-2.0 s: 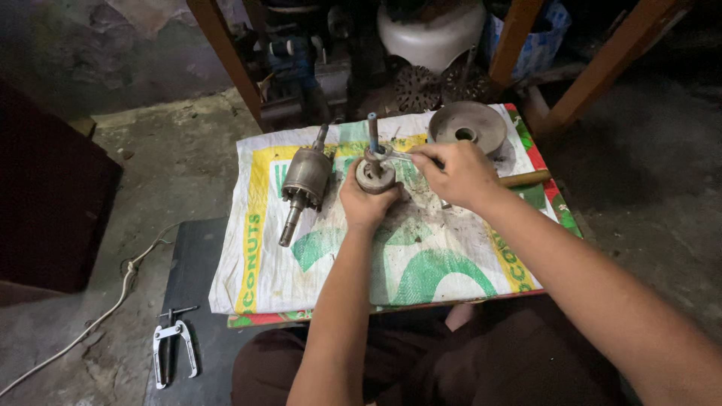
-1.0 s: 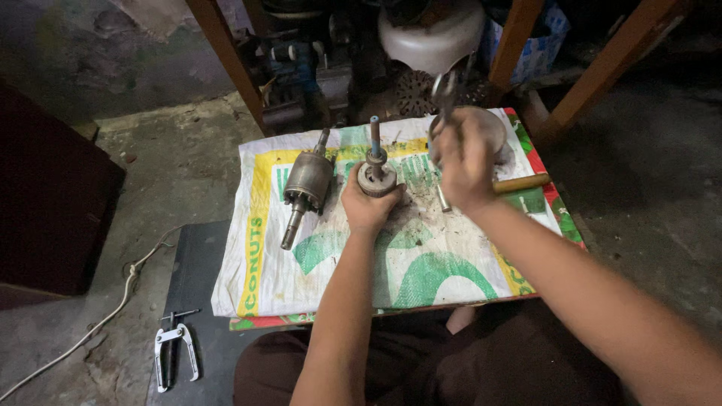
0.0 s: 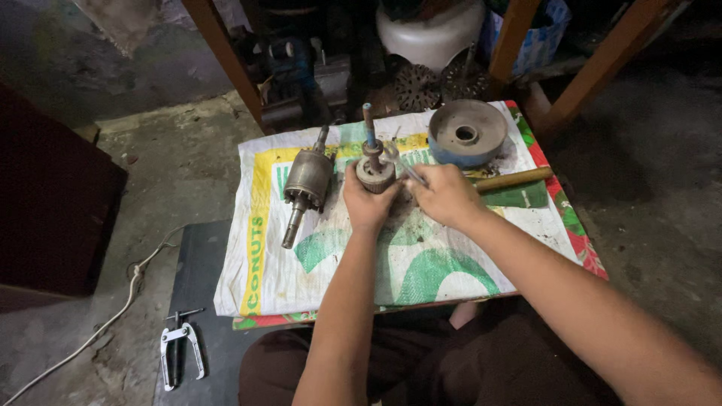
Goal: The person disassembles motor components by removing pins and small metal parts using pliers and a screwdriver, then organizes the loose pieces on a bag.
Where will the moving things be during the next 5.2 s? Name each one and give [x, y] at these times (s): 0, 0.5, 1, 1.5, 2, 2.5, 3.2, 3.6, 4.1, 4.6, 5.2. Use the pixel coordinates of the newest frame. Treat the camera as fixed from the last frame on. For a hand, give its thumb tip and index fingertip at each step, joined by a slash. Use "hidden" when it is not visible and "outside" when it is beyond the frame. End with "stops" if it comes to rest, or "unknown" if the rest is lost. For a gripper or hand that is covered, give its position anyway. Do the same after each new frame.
small rotor with blue-marked shaft: [375, 169] [378, 171] [379, 174] [384, 174] [383, 175] [385, 176] [384, 175] [384, 175] [383, 175] [383, 173] [388, 176]
steel open-ended wrench: [408, 170] [395, 204] [410, 167] [404, 160] [415, 165] [418, 172] [419, 167] [413, 160] [432, 165] [440, 158] [427, 169]
small ball bearing: [372, 147] [380, 150] [385, 150] [398, 157] [397, 157] [399, 158] [399, 157] [399, 156] [402, 156] stops
left hand: [403, 180]/[367, 161] [405, 184]/[371, 160] [405, 186]/[366, 162] [404, 185]/[373, 161] [400, 186]/[370, 162] [403, 187]/[373, 162] [401, 186]/[372, 161] [402, 186]/[369, 163] [401, 184]/[370, 164] [399, 181]/[371, 161] [398, 203]/[371, 161]
right hand: [410, 179]/[409, 172] [408, 205]/[406, 197] [418, 174]/[423, 167] [430, 178]/[414, 151] [431, 179]/[431, 169] [432, 180]/[431, 171] [422, 180]/[430, 177] [418, 174]/[426, 174] [443, 172]/[446, 167] [452, 170]/[451, 157] [440, 182]/[433, 158]

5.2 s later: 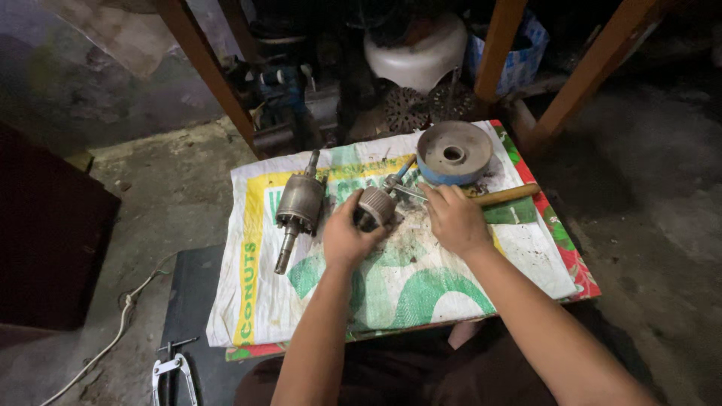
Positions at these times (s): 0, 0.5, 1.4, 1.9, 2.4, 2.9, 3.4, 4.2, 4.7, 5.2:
small rotor with blue-marked shaft: [378, 203] [376, 204] [375, 204] [375, 206] [374, 207] [373, 207] [369, 203] [361, 207] [367, 210] [376, 207]
steel open-ended wrench: [415, 194] [409, 195] [384, 174] [396, 176] [399, 184] [419, 178] [414, 229] stops
wooden-handled hammer: [496, 197] [496, 197] [496, 197] [496, 197] [496, 197] [496, 197] [495, 203] [435, 201] [452, 203] [463, 194]
left hand: [388, 229]/[360, 189] [387, 229]/[358, 191] [384, 229]/[356, 192] [387, 231]/[356, 197] [386, 231]/[355, 196] [384, 230]/[354, 196] [377, 221]/[347, 189] [376, 223]/[347, 206] [383, 231]/[353, 199] [386, 227]/[359, 194]
right hand: [429, 207]/[421, 184] [430, 214]/[413, 186] [406, 190]/[398, 172] [415, 191]/[413, 181] [415, 192]/[414, 181] [424, 188]/[424, 178] [462, 215]/[443, 196] [399, 213]/[412, 205] [412, 219]/[421, 206] [426, 196]/[442, 189]

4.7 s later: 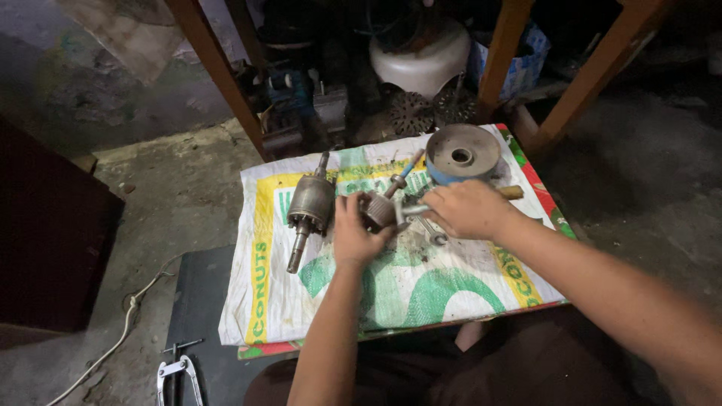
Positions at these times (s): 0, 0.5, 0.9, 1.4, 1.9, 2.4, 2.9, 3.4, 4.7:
wooden-handled hammer: [465, 202] [475, 193] [473, 194] [460, 197] [463, 198] [462, 197] [503, 205] [497, 208] [497, 208]
small ball bearing: [398, 182] [402, 185] [401, 192] [402, 189] [404, 188] [406, 187] [412, 181] [414, 171] [422, 214]
left hand: [396, 230]/[366, 198] [399, 226]/[371, 193] [402, 232]/[380, 197] [402, 226]/[373, 194] [400, 227]/[374, 194] [399, 228]/[374, 195] [399, 227]/[373, 195] [396, 229]/[372, 200] [400, 228]/[398, 197]
right hand: [426, 217]/[434, 205] [439, 194]/[454, 188] [437, 187]/[450, 185] [424, 198]/[432, 195] [421, 188]/[434, 192] [424, 189]/[438, 190] [443, 198]/[437, 184] [421, 176]/[419, 170] [421, 218]/[422, 207]

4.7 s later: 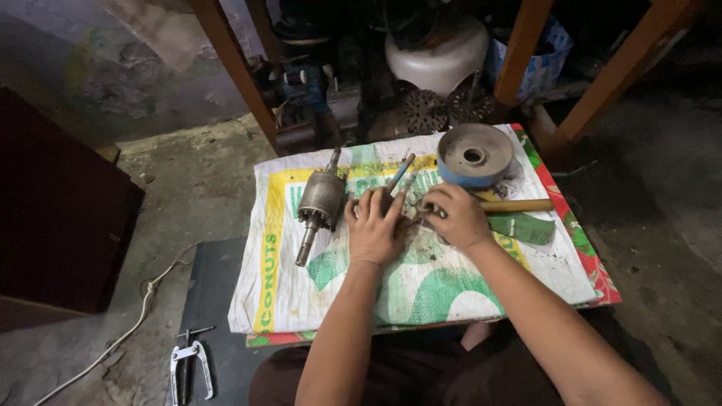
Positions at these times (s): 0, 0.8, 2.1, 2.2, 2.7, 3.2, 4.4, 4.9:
small ball bearing: [426, 209] [414, 214] [411, 207] stops
left hand: [404, 223]/[403, 192] [417, 228]/[407, 208] [410, 219]/[400, 195] [411, 219]/[401, 195] [413, 225]/[408, 198] [413, 224]/[409, 201] [417, 230]/[409, 199] [414, 226]/[410, 206]
right hand: [426, 213]/[427, 202] [422, 220]/[416, 212] [418, 215]/[409, 190] [419, 216]/[409, 191] [421, 209]/[415, 196] [423, 207]/[416, 198] [422, 211]/[419, 200] [419, 210]/[420, 205]

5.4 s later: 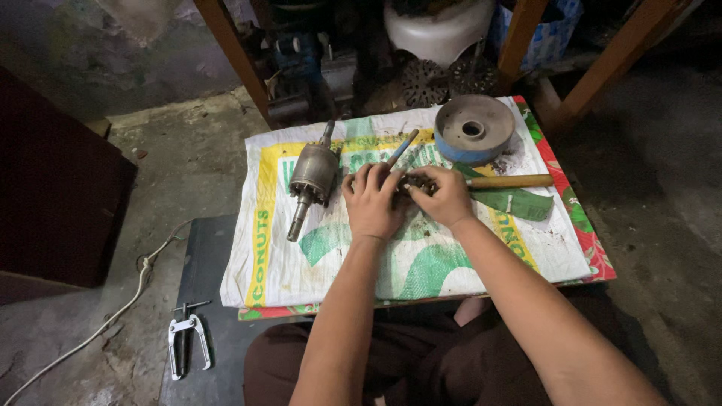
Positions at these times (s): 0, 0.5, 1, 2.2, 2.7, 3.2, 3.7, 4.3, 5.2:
small rotor with blue-marked shaft: [384, 171] [366, 168] [360, 165] stops
wooden-handled hammer: [500, 182] [500, 182] [500, 182] [500, 182] [500, 182] [500, 182] [500, 182] [501, 179] [563, 206]
small ball bearing: [411, 183] [409, 180] [407, 178] [381, 173] [375, 173] [390, 175] stops
blue round motor end cover: [474, 129] [474, 129] [474, 129] [455, 124] [417, 141] [422, 178] stops
long-nose pliers: hidden hidden hidden hidden [530, 157] [530, 155] [525, 129] [474, 159] [462, 170]
left hand: [408, 199]/[401, 169] [387, 189]/[382, 164] [385, 195]/[396, 161] [389, 181]/[370, 161] [388, 178]/[365, 160] [402, 183]/[383, 163] [404, 187]/[387, 169] stops
right hand: [412, 187]/[413, 176] [424, 169]/[426, 159] [416, 180]/[415, 162] [445, 134]/[453, 120] [451, 111]/[439, 114] [486, 150]/[479, 137] [518, 140]/[517, 141] [480, 187]/[480, 154] [447, 172]/[458, 171]

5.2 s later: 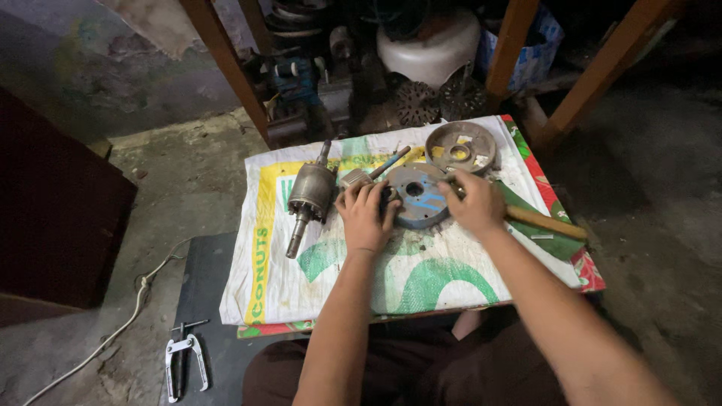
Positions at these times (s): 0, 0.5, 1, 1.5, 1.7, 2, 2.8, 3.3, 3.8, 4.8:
small ball bearing: [388, 194] [397, 196] [397, 199] [425, 194] stops
left hand: [397, 202]/[385, 181] [413, 202]/[397, 175] [410, 210]/[397, 194] [430, 204]/[423, 178] [429, 205]/[421, 179] [429, 205]/[422, 182] [429, 204]/[420, 184] [431, 204]/[419, 186] [430, 205]/[420, 187] [430, 206]/[407, 179]
right hand: [441, 187]/[451, 186] [440, 188]/[442, 178] [446, 185]/[446, 176] [446, 184]/[451, 177] [441, 190]/[439, 178] [454, 198]/[445, 186] [454, 201]/[441, 190] [451, 200]/[447, 192] [447, 193]/[442, 189] [445, 189]/[440, 181]

